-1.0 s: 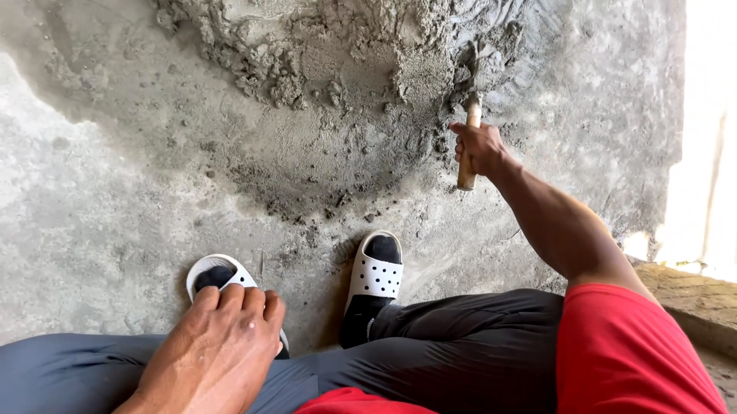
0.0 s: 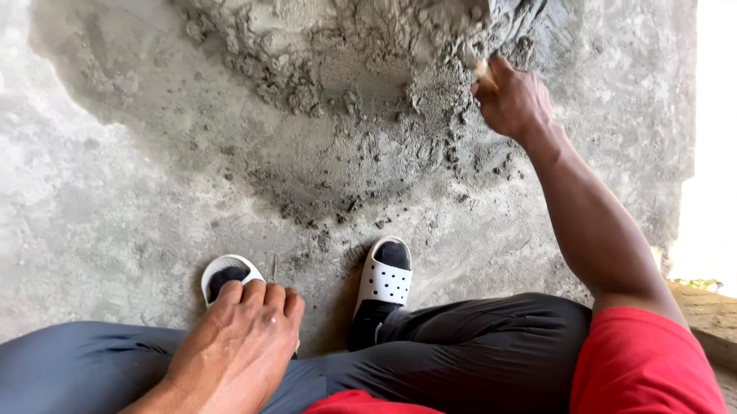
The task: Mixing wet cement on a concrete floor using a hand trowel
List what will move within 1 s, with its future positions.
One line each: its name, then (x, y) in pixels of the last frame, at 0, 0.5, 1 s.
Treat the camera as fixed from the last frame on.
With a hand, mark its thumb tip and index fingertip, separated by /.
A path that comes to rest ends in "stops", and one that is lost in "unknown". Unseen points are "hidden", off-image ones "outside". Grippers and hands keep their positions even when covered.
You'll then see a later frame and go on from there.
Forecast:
hand trowel with wooden handle: (479, 58) (507, 27) (517, 66)
left hand: (275, 324)/(275, 299) (281, 328)/(275, 309) (318, 264)/(311, 262)
right hand: (508, 62)/(505, 59) (494, 72)/(506, 71) (521, 97)/(538, 98)

